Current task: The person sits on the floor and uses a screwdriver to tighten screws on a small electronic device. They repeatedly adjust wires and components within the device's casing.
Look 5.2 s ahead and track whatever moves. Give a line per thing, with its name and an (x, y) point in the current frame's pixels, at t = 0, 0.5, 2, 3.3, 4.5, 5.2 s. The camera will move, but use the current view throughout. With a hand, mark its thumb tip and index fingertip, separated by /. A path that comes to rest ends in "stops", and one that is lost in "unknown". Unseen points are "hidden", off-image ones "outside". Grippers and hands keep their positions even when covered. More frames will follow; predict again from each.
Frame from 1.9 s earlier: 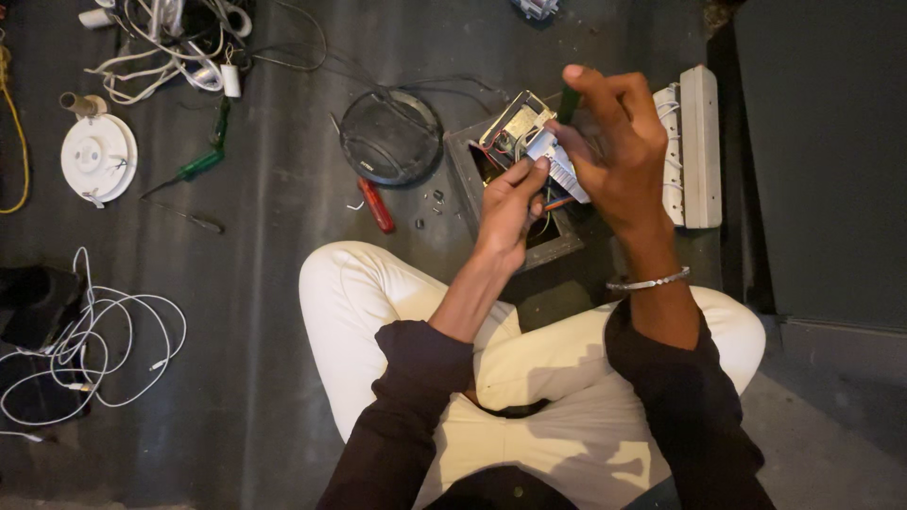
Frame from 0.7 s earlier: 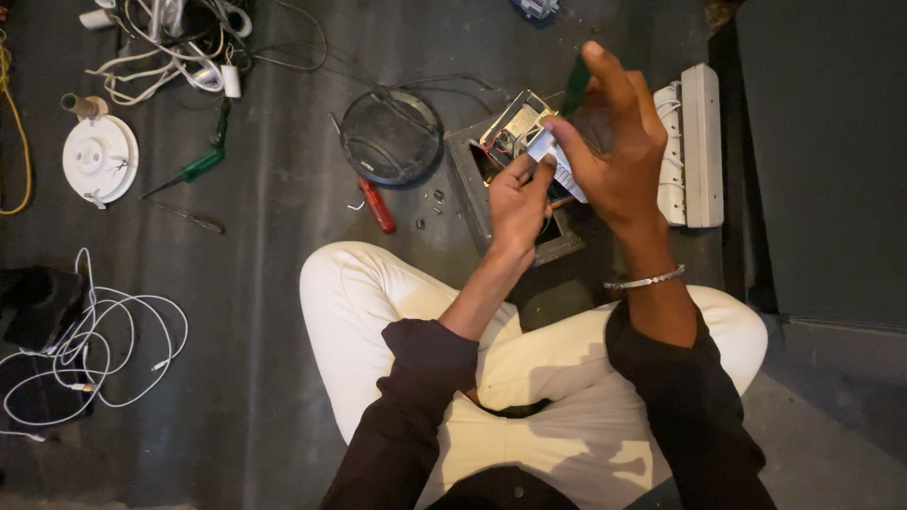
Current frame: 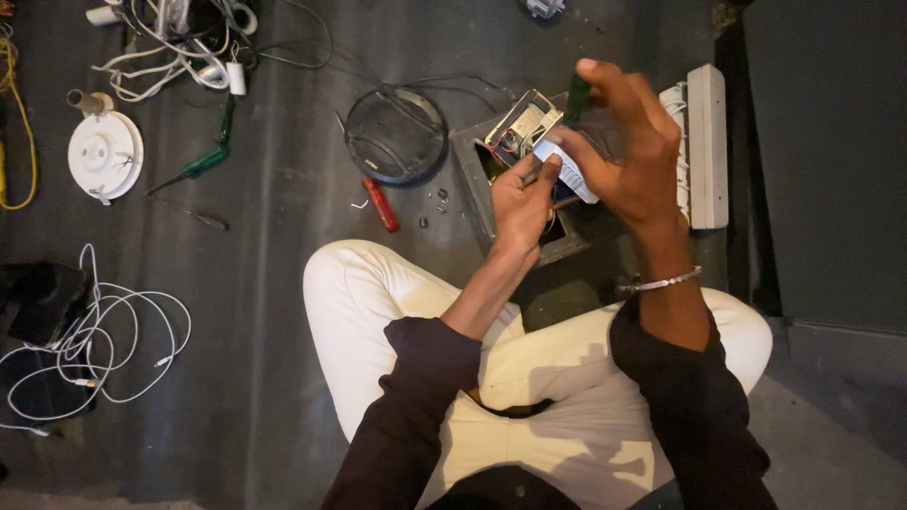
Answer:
small green-handled screwdriver: (575, 103) (583, 109) (594, 100) (528, 124) (432, 189) (432, 189)
right hand: (552, 133)/(587, 65) (576, 122)/(589, 70) (582, 118)/(610, 67) (569, 112)/(578, 83) (567, 148)/(564, 137) (568, 131)/(572, 123)

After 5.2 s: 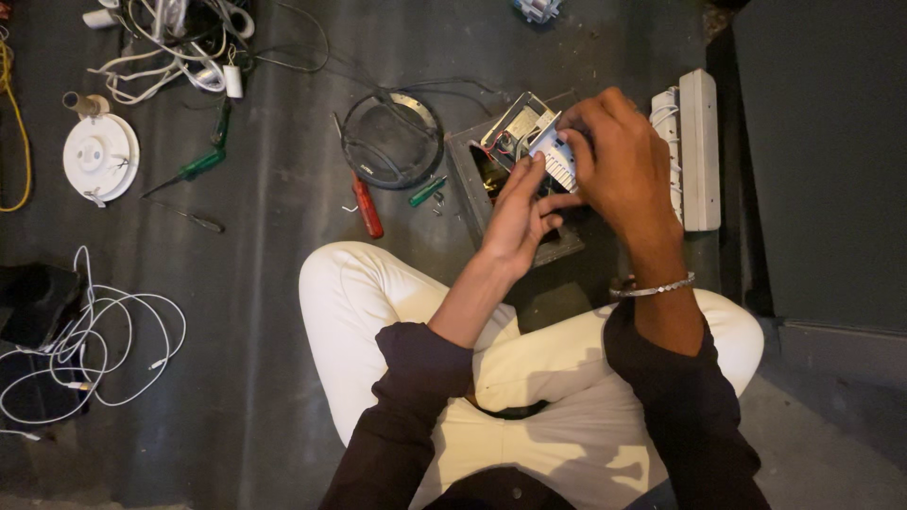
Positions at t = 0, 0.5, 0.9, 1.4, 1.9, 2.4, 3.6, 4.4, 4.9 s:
left hand: (538, 157)/(554, 149) (550, 172)/(558, 169) (549, 173)/(554, 176) (536, 169)/(535, 168) (516, 156)/(522, 145) (523, 159)/(525, 151) (516, 161)/(517, 152) (512, 166)/(516, 157) (508, 166)/(514, 156)
right hand: (564, 133)/(569, 125) (567, 133)/(571, 125) (566, 133)/(570, 127) (554, 139)/(556, 132) (539, 155)/(540, 138) (542, 152)/(543, 137) (541, 166)/(535, 147) (542, 162)/(537, 147) (536, 158)/(539, 152)

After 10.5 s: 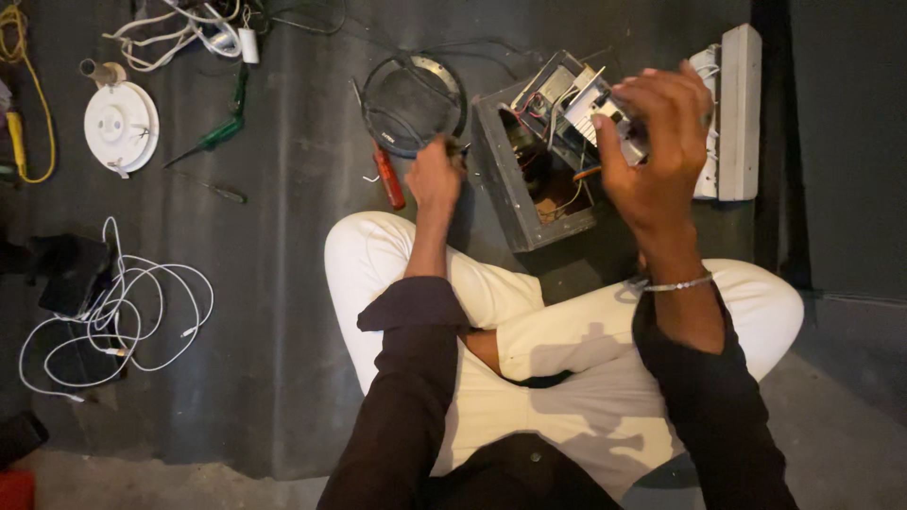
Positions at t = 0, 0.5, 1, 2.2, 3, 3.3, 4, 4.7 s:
circuit board module with white faceplate: (584, 109) (581, 115) (570, 120) (566, 118) (553, 136) stops
left hand: (458, 157)/(451, 143) (494, 141)/(502, 130) (547, 138)/(545, 125) (564, 132)/(552, 118) (547, 146)/(542, 122) (553, 145)/(545, 118) stops
right hand: (599, 117)/(618, 94) (584, 148)/(654, 79) (558, 158)/(616, 137) (569, 169)/(597, 103) (540, 198)/(569, 129) (538, 221)/(569, 128) (542, 215)/(577, 110) (545, 208)/(573, 112)

